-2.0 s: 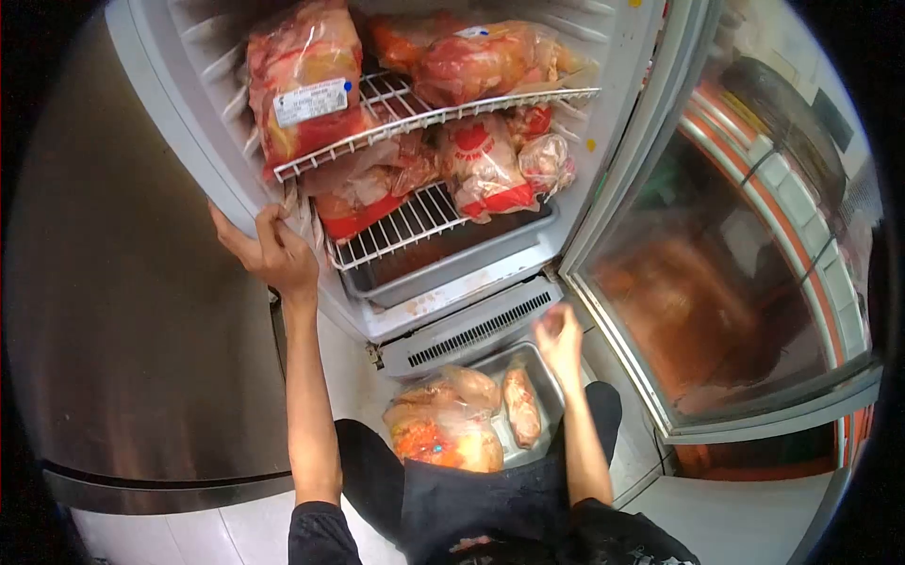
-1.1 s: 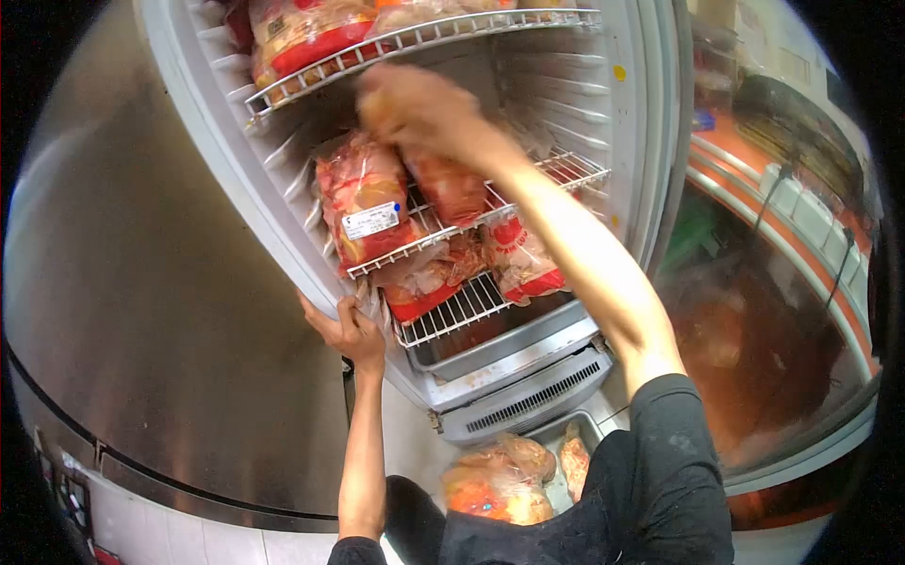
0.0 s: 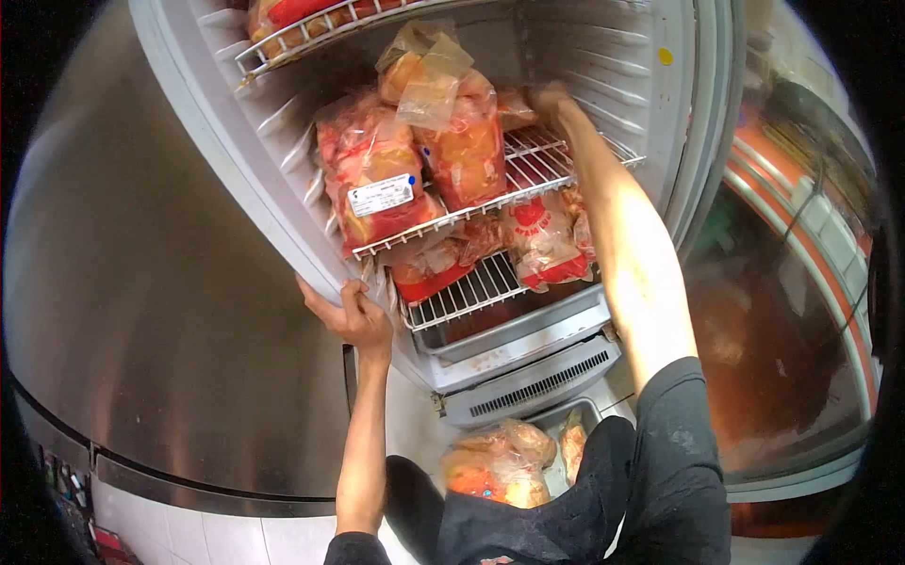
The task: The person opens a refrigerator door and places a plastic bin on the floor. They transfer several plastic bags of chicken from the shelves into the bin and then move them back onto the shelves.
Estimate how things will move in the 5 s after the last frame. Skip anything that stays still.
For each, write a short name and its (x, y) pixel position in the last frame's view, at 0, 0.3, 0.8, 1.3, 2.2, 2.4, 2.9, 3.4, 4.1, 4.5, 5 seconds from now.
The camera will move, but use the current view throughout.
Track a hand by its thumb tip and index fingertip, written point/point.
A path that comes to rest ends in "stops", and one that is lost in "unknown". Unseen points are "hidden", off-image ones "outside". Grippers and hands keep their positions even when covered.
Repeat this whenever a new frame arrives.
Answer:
chicken bag with orange band: (515, 109) (524, 122) (532, 134) (530, 96) (516, 100) (512, 68) (487, 80) hidden hidden (514, 93) (520, 95)
right hand: (513, 70)/(518, 74) (486, 50)/(498, 54) (505, 105)/(517, 119) (497, 48)/(516, 37) (483, 88)/(485, 94) (476, 73)/(477, 68) (432, 62)/(450, 39) (463, 64)/(489, 43) (453, 81)/(474, 50) (463, 70)/(486, 42) (436, 86)/(436, 52)

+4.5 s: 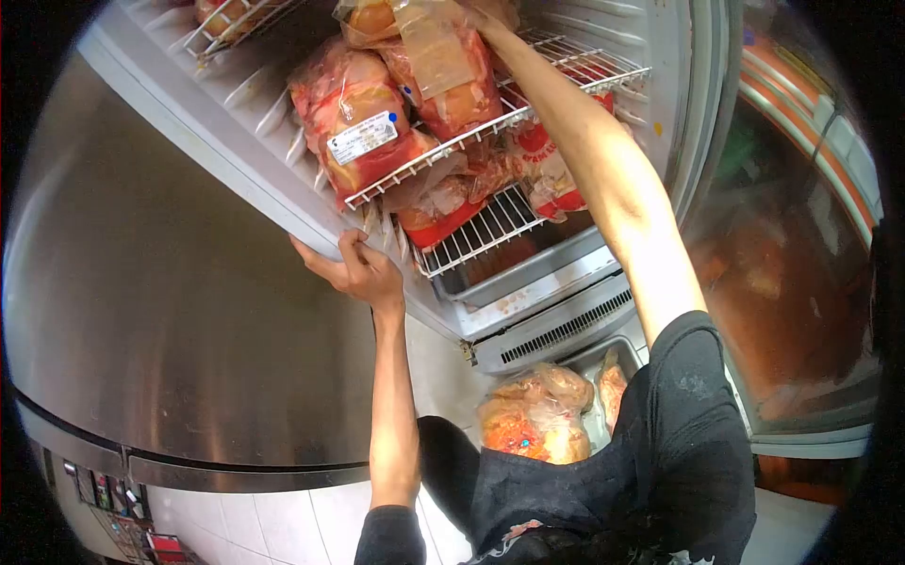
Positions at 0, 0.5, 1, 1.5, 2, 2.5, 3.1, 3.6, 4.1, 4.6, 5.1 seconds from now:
tall labelled chicken bag with loose flap: (438, 65) (423, 62) (437, 59) (419, 76) (420, 67) (420, 67) (420, 67) (420, 67) hidden hidden hidden
chicken bag with orange band: (495, 17) (501, 17) (507, 18) (515, 19) (487, 45) (478, 49) outside (465, 43) hidden hidden hidden
left hand: (352, 243)/(358, 232) (351, 244)/(358, 231) (349, 244)/(355, 232) (351, 244)/(357, 237) (351, 248)/(357, 236) (352, 246)/(359, 237) (350, 247)/(359, 236) (352, 246)/(360, 234) (355, 241)/(366, 231) (388, 281)/(381, 280) (480, 387)/(471, 398)
right hand: (433, 3)/outside (409, 24)/outside outside (374, 10)/outside (497, 7)/(533, 13) (447, 18)/(467, 15) outside (433, 11)/(459, 20) (628, 179)/(633, 170) (551, 398)/(564, 367) (553, 380)/(557, 368)

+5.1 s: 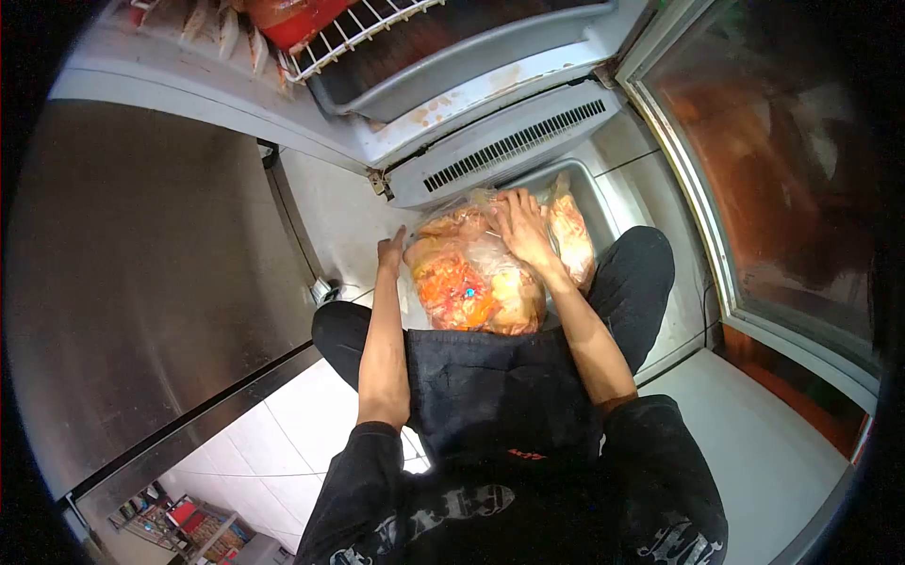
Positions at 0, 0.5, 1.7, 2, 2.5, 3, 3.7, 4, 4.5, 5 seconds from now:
clear bag of pale chicken with label: (506, 215) (517, 215) (517, 215) (517, 215) (517, 215) (526, 214) (561, 222) (559, 222) (566, 223) (566, 223)
reddish chicken bag with blue dot: (455, 282) (457, 279) (466, 261) (522, 248) (546, 264) (565, 273) stops
large chicken bag with orange print: (516, 304) (516, 304) (516, 304) (516, 304) (516, 304) (516, 304) (516, 304) (516, 304) (516, 304) (472, 258)
small chicken bag with orange logo: hidden hidden hidden hidden (462, 225) (462, 225) (487, 234) (478, 239) (495, 239) (495, 239)
left hand: (404, 227)/(395, 241) (445, 256)/(446, 259) (429, 226)/(440, 245) (486, 216)/(499, 234) (430, 233)/(423, 225) (463, 242)/(437, 209) (478, 252)/(471, 214) (477, 247)/(464, 217) (484, 231)/(467, 257) (469, 163)/(466, 192)
right hand: (499, 212)/(503, 196) (483, 274)/(473, 211) (483, 241)/(488, 259) (552, 250)/(549, 238) (555, 268)/(563, 271) (522, 220)/(541, 197) (570, 221)/(598, 207) (570, 209)/(606, 189) (547, 220)/(554, 171) (528, 294)/(503, 226)

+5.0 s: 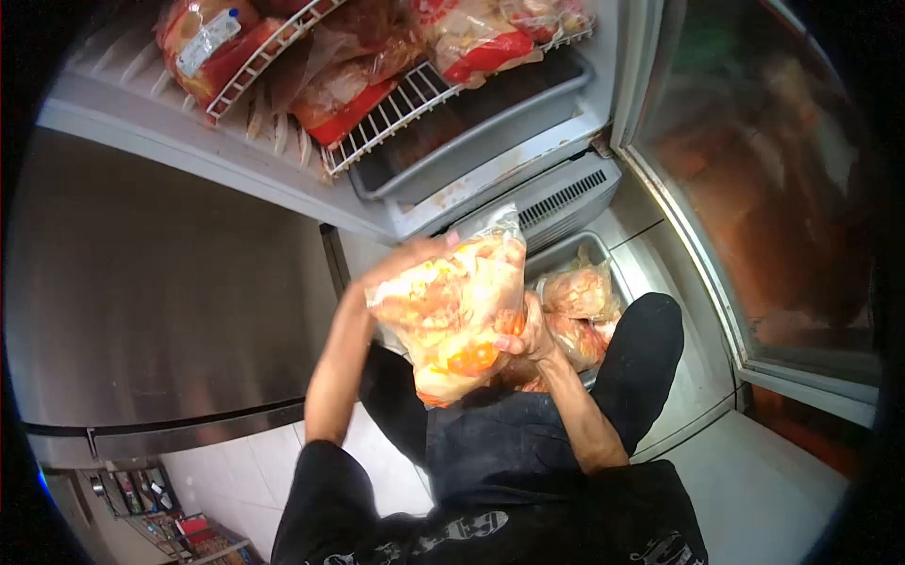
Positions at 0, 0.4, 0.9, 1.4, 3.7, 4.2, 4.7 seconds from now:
large chicken bag with orange print: (455, 314) (484, 316) (480, 258) (499, 134) hidden hidden hidden
small chicken bag with orange logo: (496, 304) (496, 304) (496, 304) (496, 304) (496, 304) (490, 322) (486, 336)
left hand: (446, 239)/(449, 261) (448, 279)/(462, 268) (470, 258)/(476, 216) (534, 52)/(524, 22) unknown
right hand: (494, 342)/(484, 289) (499, 327)/(519, 291) (519, 308)/(561, 189) (642, 204)/(636, 97) unknown

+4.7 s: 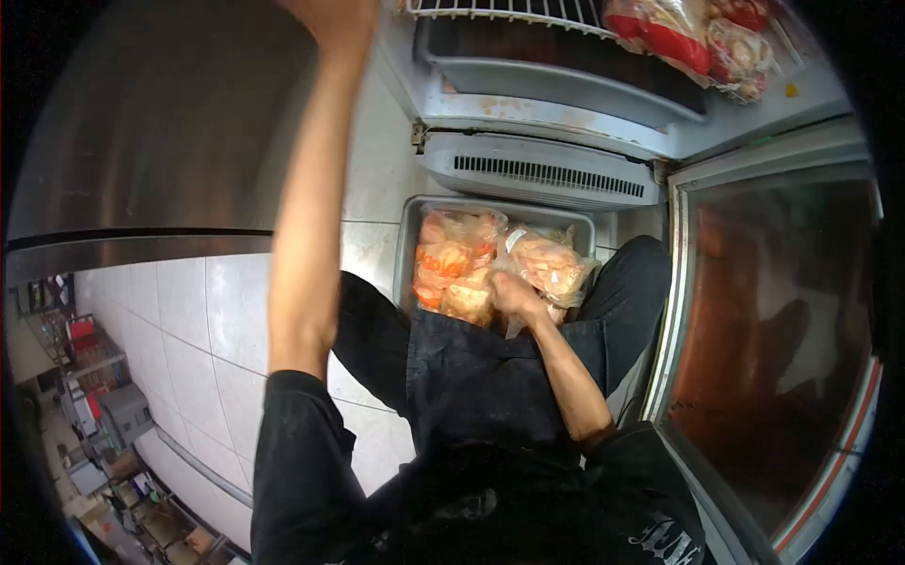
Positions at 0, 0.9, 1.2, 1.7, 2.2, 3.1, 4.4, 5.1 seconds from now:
clear bag of yellowish chicken: (470, 298) (490, 275) (458, 277) (461, 278) (457, 273) (449, 272) stops
small chicken bag with orange logo: (447, 254) (447, 254) (482, 233) (479, 245) (508, 248) stops
left hand: outside (491, 303)/(476, 264) (462, 306)/(435, 274) (462, 286)/(433, 245) (449, 255)/(422, 223) (520, 294)/(524, 249) unknown
right hand: (485, 289)/(485, 276) (551, 238)/(547, 239) (465, 237)/(474, 222) (482, 247)/(485, 230) (525, 280)/(547, 245) (581, 206)/(563, 163) unknown

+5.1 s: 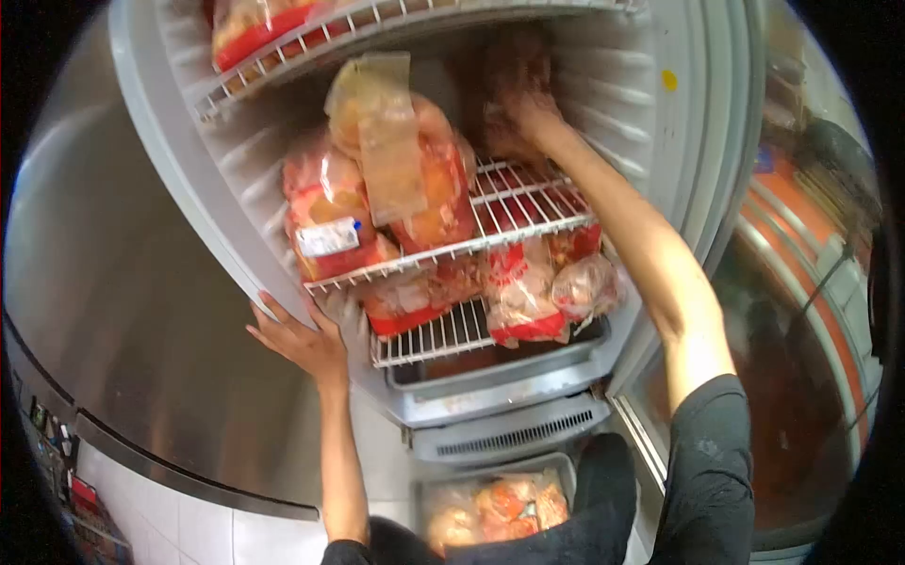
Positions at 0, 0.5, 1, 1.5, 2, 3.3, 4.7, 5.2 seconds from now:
slim clear chicken bag with label: (552, 504) (552, 504) (552, 504) (552, 505) (541, 509) (541, 105) (560, 137) hidden
clear bag of pale chicken with label: (518, 96) (530, 125) hidden hidden hidden hidden hidden hidden
right hand: (495, 127)/(492, 78) (523, 133)/(528, 99) unknown

